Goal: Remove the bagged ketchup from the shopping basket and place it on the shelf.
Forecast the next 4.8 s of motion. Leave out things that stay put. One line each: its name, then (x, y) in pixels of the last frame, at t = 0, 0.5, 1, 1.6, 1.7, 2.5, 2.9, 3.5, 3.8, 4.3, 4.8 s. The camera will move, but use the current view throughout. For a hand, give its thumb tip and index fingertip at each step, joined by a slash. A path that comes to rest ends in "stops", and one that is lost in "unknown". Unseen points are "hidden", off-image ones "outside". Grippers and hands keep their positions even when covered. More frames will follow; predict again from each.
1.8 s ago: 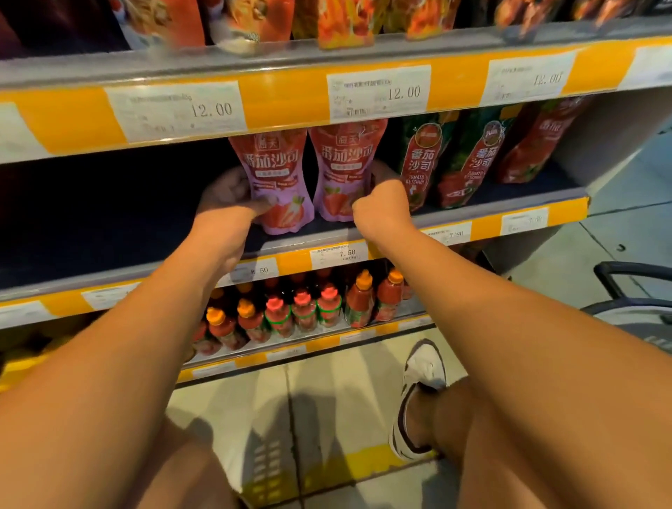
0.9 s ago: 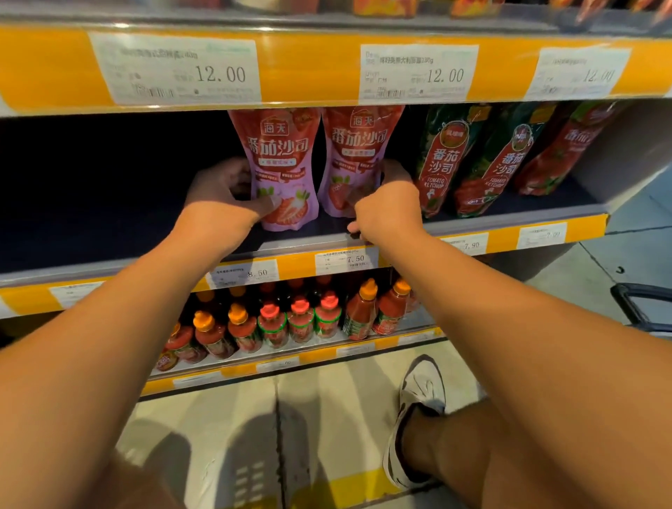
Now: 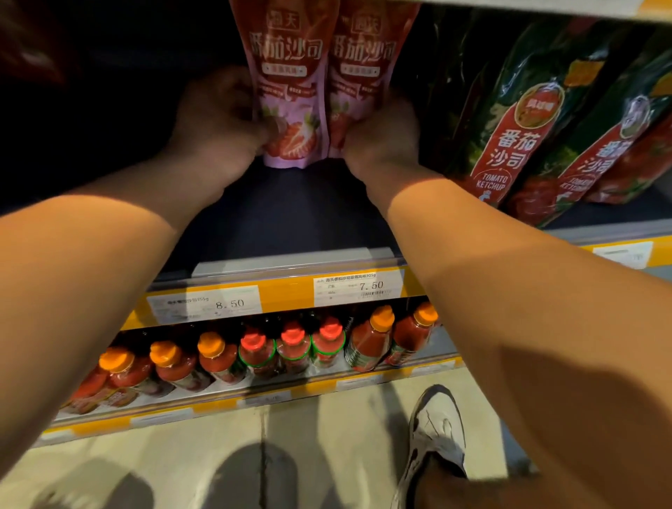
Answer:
pink ketchup pouch: (288, 79) (304, 74) (304, 76) (291, 118) stops
pink ketchup pouch: (362, 71) (371, 67) (371, 69) (354, 102) stops
left hand: (285, 128)/(274, 89) (299, 116)/(288, 80) (315, 104)/(287, 59) (48, 258)/(63, 205) outside unknown
right hand: (354, 106)/(364, 96) (364, 97)/(372, 85) (354, 113)/(384, 82) (208, 232)/(217, 182) (78, 311)/(101, 233) unknown

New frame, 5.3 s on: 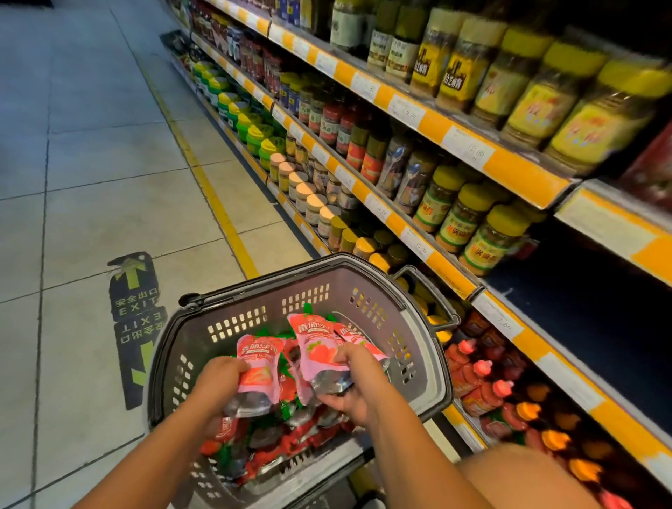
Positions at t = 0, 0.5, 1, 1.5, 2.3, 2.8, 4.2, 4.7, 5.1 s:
pink ketchup pouch: (257, 373) (313, 330) (542, 369) outside outside outside outside outside outside
pink ketchup pouch: (320, 352) (420, 335) outside outside outside outside hidden hidden hidden
left hand: (246, 368)/(253, 373) (309, 333)/(313, 325) (530, 369)/(533, 362) outside outside outside outside outside outside
right hand: (331, 368)/(325, 361) (419, 337)/(417, 341) outside outside outside outside unknown

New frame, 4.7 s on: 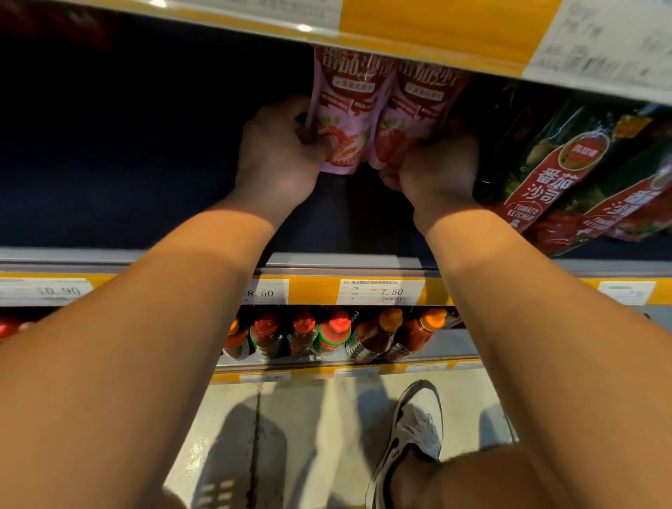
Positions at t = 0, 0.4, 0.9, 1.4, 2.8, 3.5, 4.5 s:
pink ketchup pouch: (349, 107) (345, 112) (337, 136) stops
left hand: (328, 138)/(325, 118) (326, 127)/(312, 109) (235, 160)/(231, 138) unknown

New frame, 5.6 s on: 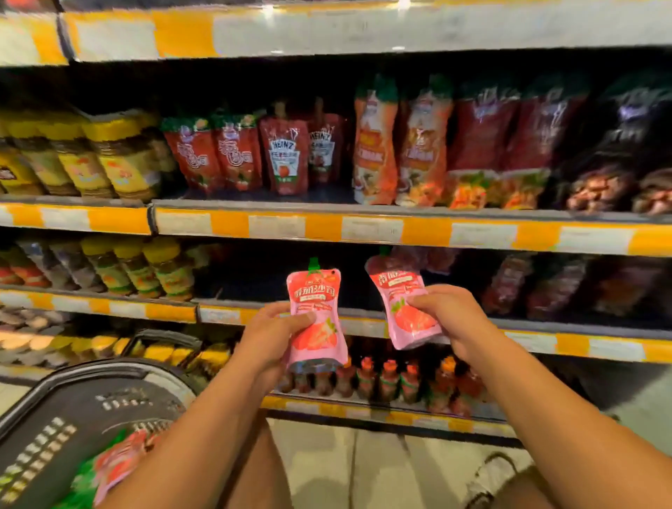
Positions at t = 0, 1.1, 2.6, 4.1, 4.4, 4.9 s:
pink ketchup pouch: (316, 317) (402, 271) (413, 263) stops
pink ketchup pouch: (404, 300) (443, 273) (451, 265) stops
left hand: (315, 320)/(312, 313) (399, 277)/(389, 257) (410, 269)/(406, 251) (230, 336)/(232, 313) (84, 436)/(85, 407) outside
right hand: (404, 305)/(408, 305) (445, 269)/(449, 258) (445, 269)/(462, 256) (314, 327)/(313, 300) (233, 365)/(227, 338) (92, 440)/(109, 409)

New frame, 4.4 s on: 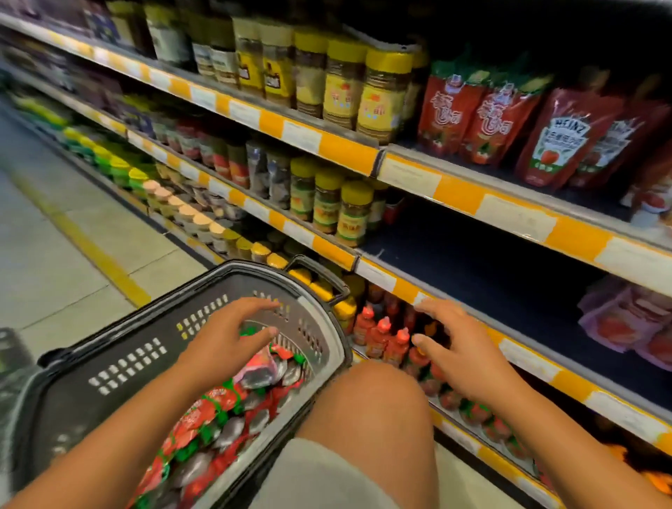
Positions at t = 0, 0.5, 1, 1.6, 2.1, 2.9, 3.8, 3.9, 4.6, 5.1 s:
pink ketchup pouch: (260, 367) (260, 367) (260, 360) (275, 359) (282, 351) (288, 329) (515, 340) (554, 354) outside outside
green and red ketchup pouch: hidden (227, 354) (227, 354) (227, 354) (241, 359) (227, 332) (357, 288) (394, 293) (521, 300) (540, 291)
left hand: (277, 328)/(281, 305) (210, 380)/(205, 371) (250, 361)/(239, 360) (261, 368)/(256, 359) (255, 399)/(247, 358) (201, 319)/(204, 318) (323, 268)/(330, 272) (362, 269)/(369, 274) (507, 271)/(514, 272) (546, 249)/(543, 238)
right hand: (413, 336)/(412, 306) (267, 331)/(277, 312) (274, 361)/(277, 363) (267, 365)/(273, 360) (276, 350)/(282, 346) (287, 326)/(290, 329) (541, 363)/(538, 350) (579, 373)/(577, 361) outside outside

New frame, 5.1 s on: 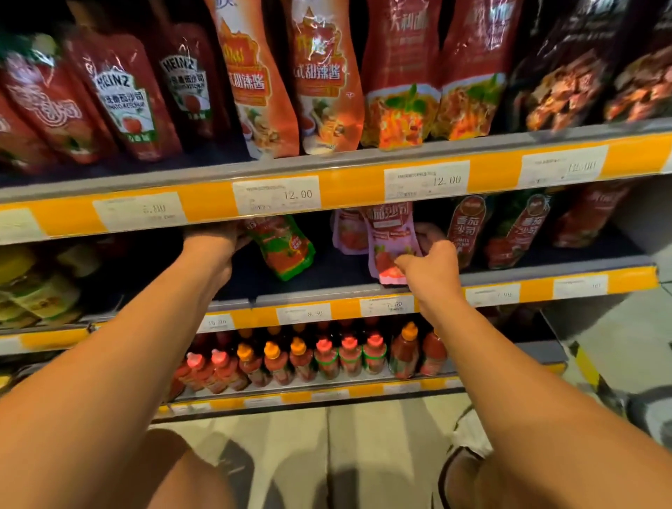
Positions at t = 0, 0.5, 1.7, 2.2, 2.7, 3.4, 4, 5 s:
green and red ketchup pouch: (280, 244) (292, 240) (291, 209) (297, 206) (304, 202) (304, 202) hidden hidden
left hand: (243, 208)/(240, 197) (264, 213)/(258, 203) (289, 222)/(274, 197) unknown
right hand: (395, 258)/(401, 232) (411, 259)/(409, 236) (301, 325)/(298, 282) (297, 322)/(294, 275) (285, 311)/(292, 271) (68, 397)/(70, 357) outside outside

